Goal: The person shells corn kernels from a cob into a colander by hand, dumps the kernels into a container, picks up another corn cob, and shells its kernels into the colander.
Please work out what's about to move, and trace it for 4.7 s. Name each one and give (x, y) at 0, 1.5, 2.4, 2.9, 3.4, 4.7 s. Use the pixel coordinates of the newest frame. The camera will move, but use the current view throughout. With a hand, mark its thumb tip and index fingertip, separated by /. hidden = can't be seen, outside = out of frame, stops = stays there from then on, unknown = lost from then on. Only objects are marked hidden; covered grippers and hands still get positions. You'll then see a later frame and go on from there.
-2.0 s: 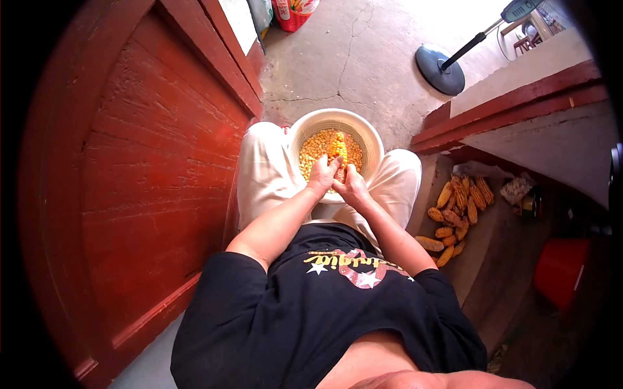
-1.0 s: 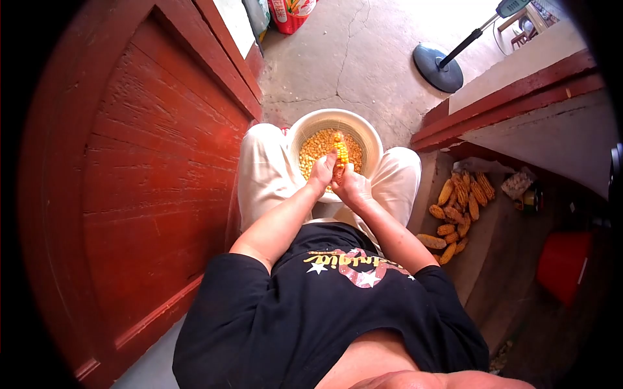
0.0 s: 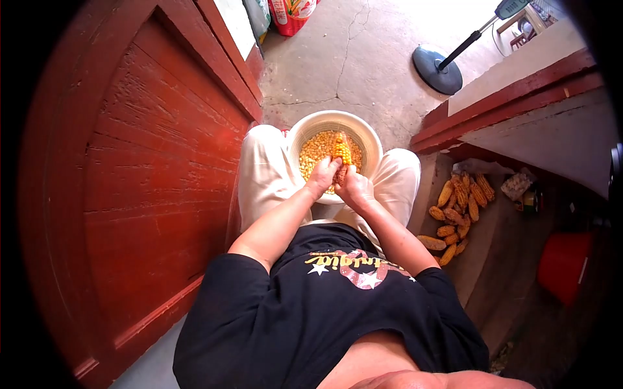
left hand: (338, 157)/(341, 160) (337, 156)/(344, 161) (340, 154)/(338, 161) (339, 149)/(343, 160) (340, 158)/(342, 156) (340, 152)/(338, 147)

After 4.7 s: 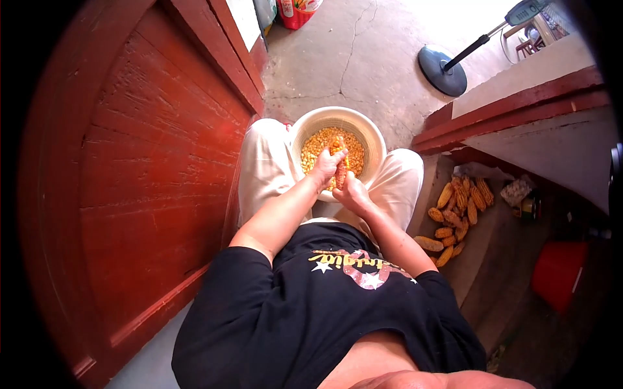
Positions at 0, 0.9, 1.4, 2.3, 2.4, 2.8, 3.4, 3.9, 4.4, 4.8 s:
partly shelled yellow corn cob: (341, 161) (337, 164) (336, 166) (337, 168) (337, 169) (337, 170) (339, 171) (340, 168) (345, 171) (347, 173)
left hand: (345, 150)/(342, 145) (340, 148)/(340, 146) (334, 145)/(339, 147) (332, 139)/(339, 145) (334, 140)/(339, 144) (337, 142)/(339, 147) (343, 153)/(339, 151) (334, 143)/(342, 153) (341, 146)/(343, 157) (346, 154)/(338, 157)
right hand: (334, 189)/(344, 180) (330, 187)/(337, 182) (332, 190)/(337, 182) (333, 197)/(332, 185) (332, 197)/(331, 187) (334, 197)/(333, 190) (331, 192)/(340, 187) (334, 185)/(336, 192) (339, 188)/(342, 194) (338, 189)/(340, 198)

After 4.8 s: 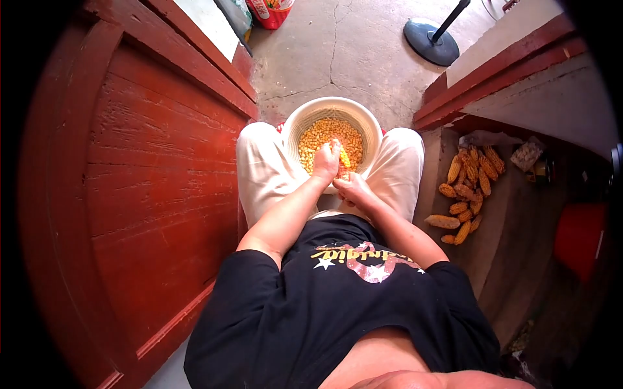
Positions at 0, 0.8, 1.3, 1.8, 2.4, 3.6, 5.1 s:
left hand: (338, 143)/(333, 148) (337, 138)/(335, 139) (340, 144)/(339, 144) (343, 150)/(341, 148) (331, 136)/(331, 144) (328, 134)/(334, 148) (320, 140)/(324, 148)
right hand: (335, 180)/(339, 189) (332, 173)/(339, 176) (334, 171)/(339, 173) (329, 172)/(341, 171) (329, 174)/(341, 170) (338, 180)/(349, 172) (325, 174)/(338, 167)

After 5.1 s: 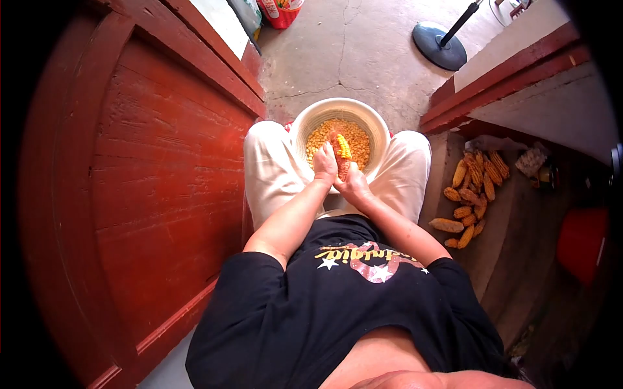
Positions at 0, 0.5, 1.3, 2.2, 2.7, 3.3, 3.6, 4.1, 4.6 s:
left hand: (328, 140)/(332, 149) (334, 144)/(334, 148) (327, 129)/(336, 143) (327, 133)/(340, 141) (330, 137)/(340, 145) (337, 142)/(340, 150) (336, 144)/(339, 155) (341, 146)/(335, 154) (342, 144)/(339, 153)
right hand: (333, 174)/(345, 167) (335, 173)/(347, 168) (332, 177)/(339, 169) (338, 178)/(347, 170) (343, 185)/(350, 174) (337, 181)/(347, 171) stops

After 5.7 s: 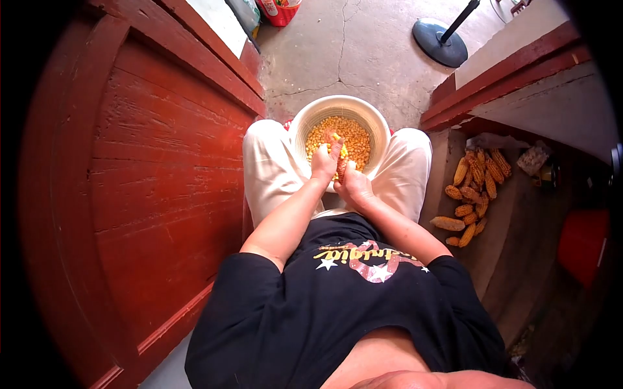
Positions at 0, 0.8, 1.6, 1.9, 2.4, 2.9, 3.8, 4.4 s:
partly shelled yellow corn cob: (341, 156) (331, 151) (328, 152) (335, 157) (340, 159) stops
left hand: (334, 139)/(334, 151) (330, 149)/(335, 144) (334, 158)/(334, 146) (339, 160)/(343, 153) (345, 163)/(350, 156) (355, 164)/(350, 141) (354, 166)/(351, 145) (354, 171)/(347, 143)
right hand: (338, 181)/(349, 170) (348, 150)/(351, 154) (336, 131)/(326, 140) (337, 133)/(330, 142) (342, 139)/(338, 145) (353, 128)/(340, 136) (346, 133)/(343, 136) (343, 138)/(342, 139)

